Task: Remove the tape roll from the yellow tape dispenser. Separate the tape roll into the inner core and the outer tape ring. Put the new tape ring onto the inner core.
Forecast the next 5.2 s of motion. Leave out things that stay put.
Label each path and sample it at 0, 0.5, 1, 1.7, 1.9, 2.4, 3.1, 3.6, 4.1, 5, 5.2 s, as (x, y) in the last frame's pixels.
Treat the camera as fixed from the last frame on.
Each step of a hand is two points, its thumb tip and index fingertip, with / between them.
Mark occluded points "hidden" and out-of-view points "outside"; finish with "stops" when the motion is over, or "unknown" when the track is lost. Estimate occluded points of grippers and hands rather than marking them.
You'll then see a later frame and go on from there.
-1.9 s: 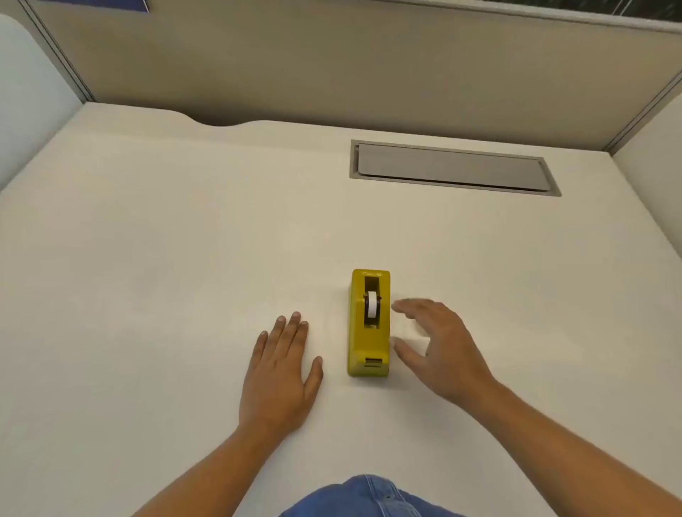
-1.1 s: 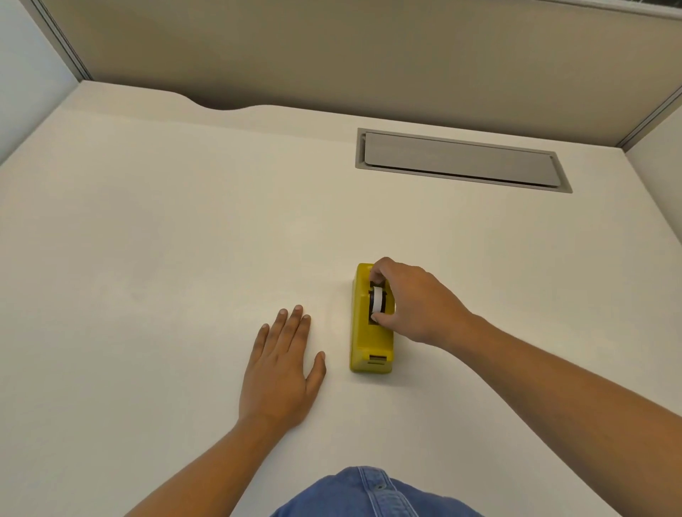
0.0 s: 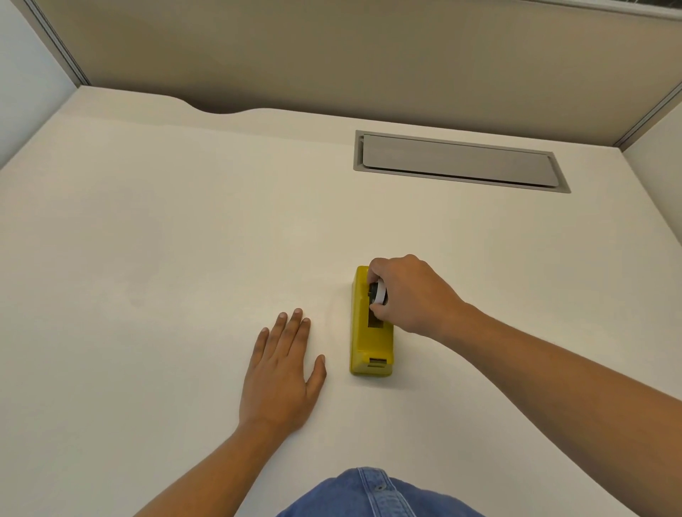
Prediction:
empty white tape ring: (380, 292) (393, 335) (405, 370) (415, 370) (415, 372) (412, 374) (400, 369) (400, 367) (459, 404) (460, 395) (458, 401)
black inner core: (375, 292) (387, 332) (390, 365) (397, 361) (396, 360) (404, 360) (416, 359) (430, 357) (426, 353) (406, 350) (408, 356)
left hand: (320, 354)/(304, 316) (323, 348)/(312, 323) (408, 379)/(395, 347) (419, 373)/(394, 347) (419, 375)/(393, 349) (415, 376)/(398, 353) (402, 368)/(376, 327) (409, 374)/(378, 344) (447, 399)/(435, 324) (411, 373)/(406, 342) (413, 369)/(407, 346)
right hand: (372, 305)/(369, 282) (379, 347)/(377, 328) (389, 393)/(375, 353) (411, 374)/(410, 353) (414, 375)/(411, 354) (408, 373)/(404, 345) (414, 371)/(421, 344) (423, 372)/(429, 344) (420, 364)/(424, 340) (418, 384)/(422, 352) (411, 393)/(413, 358)

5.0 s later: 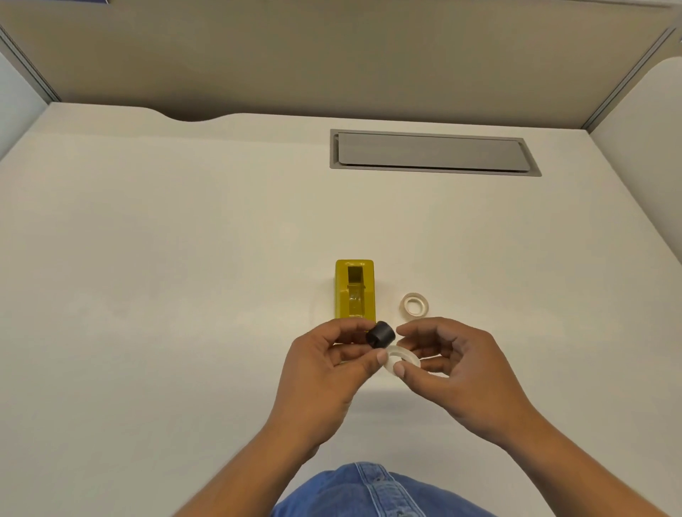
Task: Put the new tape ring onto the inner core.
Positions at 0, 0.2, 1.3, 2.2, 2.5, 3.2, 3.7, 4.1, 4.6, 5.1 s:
empty white tape ring: (402, 359) (397, 365) (422, 338) stops
black inner core: (380, 335) (382, 340) (365, 344) (361, 353) (360, 354) (377, 342) (379, 344) (379, 342) (377, 345) (375, 337)
clear tape roll: (413, 306) (413, 306) (413, 306) (416, 308) (413, 296) (399, 352) (397, 353) (393, 355) (391, 356) (387, 342)
left hand: (387, 357)/(380, 327) (389, 352)/(382, 331) (373, 357)/(366, 332) (366, 361)/(363, 336) (363, 362)/(361, 339) (380, 358)/(377, 328) (384, 363)/(383, 328) (380, 361)/(386, 324) (374, 358)/(374, 332) (373, 351)/(371, 325)
right hand: (393, 366)/(396, 335) (387, 375)/(387, 342) (414, 348)/(427, 333) (408, 318)/(407, 286) (404, 306)/(407, 278) (388, 376)/(387, 317) (387, 375)/(384, 317) (382, 375)/(385, 317) (380, 378)/(384, 320) (381, 367)/(383, 311)

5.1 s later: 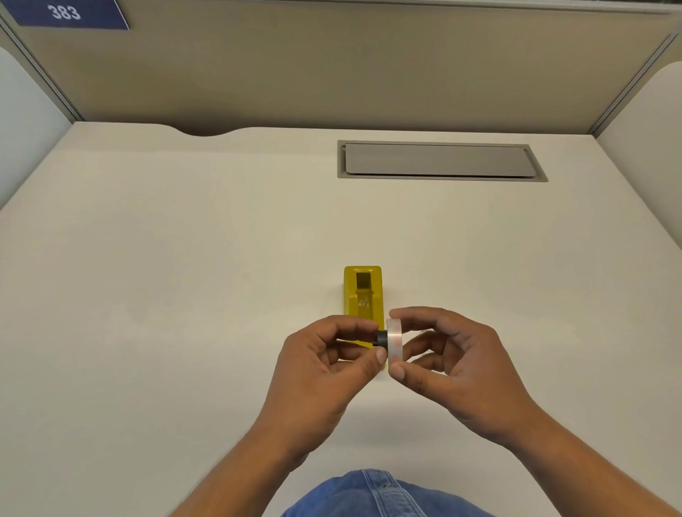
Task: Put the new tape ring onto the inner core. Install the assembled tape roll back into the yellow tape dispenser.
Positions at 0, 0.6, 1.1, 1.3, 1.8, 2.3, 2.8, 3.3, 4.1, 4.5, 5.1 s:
black inner core: (384, 339) (369, 302) stops
clear tape roll: (394, 341) (376, 301) (369, 294) (367, 294) (365, 298) (363, 288) (364, 290) (362, 292) stops
left hand: (381, 354)/(379, 328) (367, 310)/(374, 286) (354, 305)/(359, 286) (352, 300)/(360, 287) (355, 299)/(356, 294) (353, 288)/(348, 285) (354, 290)/(353, 284) (355, 292)/(354, 285) (383, 359)/(353, 271) (383, 359)/(354, 275) (370, 307)/(357, 269)
right hand: (390, 368)/(391, 314) (371, 321)/(369, 283) (368, 313)/(363, 276) (367, 313)/(362, 277) (364, 315)/(361, 281) (361, 304)/(360, 272) (362, 307)/(361, 274) (361, 307)/(359, 274) (359, 312)/(358, 278) (359, 312)/(359, 279) (363, 298)/(359, 276)

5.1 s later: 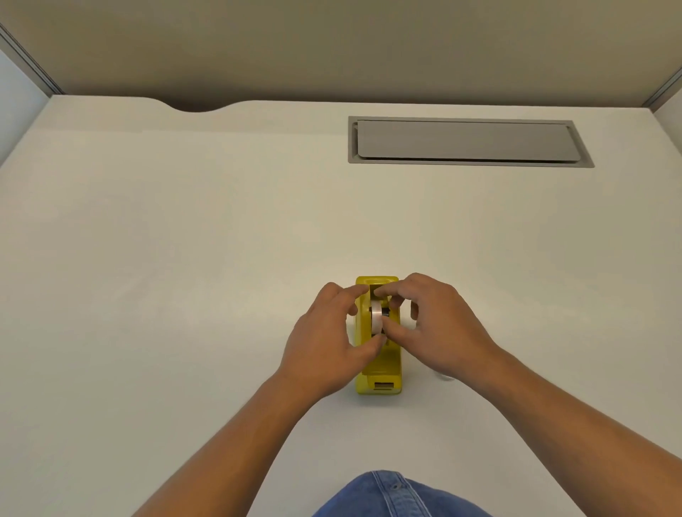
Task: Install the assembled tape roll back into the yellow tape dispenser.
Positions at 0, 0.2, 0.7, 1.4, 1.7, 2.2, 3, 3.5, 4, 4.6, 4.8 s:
left hand: (386, 332)/(370, 283) (388, 318)/(383, 291) (386, 322)/(378, 299) (394, 336)/(384, 299) (387, 324)/(382, 293) (394, 395)/(366, 289) (399, 386)/(361, 293) stops
right hand: (378, 319)/(373, 291) (378, 306)/(369, 293) (373, 306)/(372, 305) (377, 307)/(378, 319) (379, 314)/(380, 326) (381, 323)/(380, 336) (385, 342)/(387, 354) (388, 348)/(388, 358) (384, 366)/(384, 364) (388, 401)/(391, 391) (392, 402)/(394, 390)

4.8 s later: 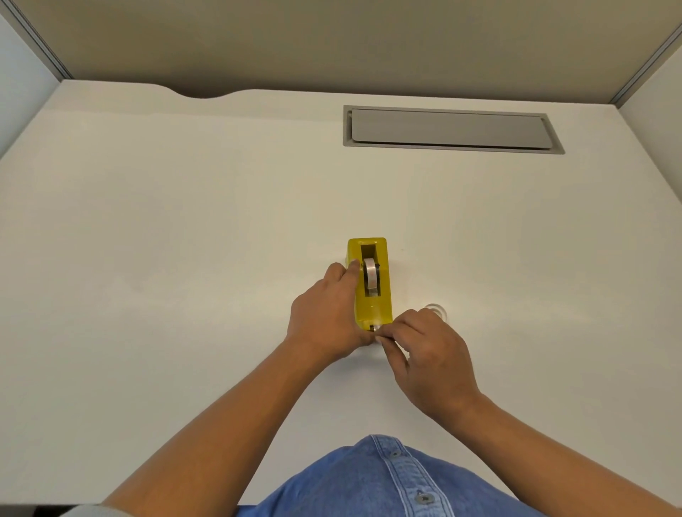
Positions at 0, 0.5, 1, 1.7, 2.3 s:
left hand: (387, 332)/(353, 254) (387, 332)/(355, 254) (373, 338)/(354, 254) stops
right hand: (382, 339)/(384, 330) (380, 340)/(385, 331) (388, 352)/(389, 340) (374, 330)/(378, 317) (373, 334)/(379, 316)

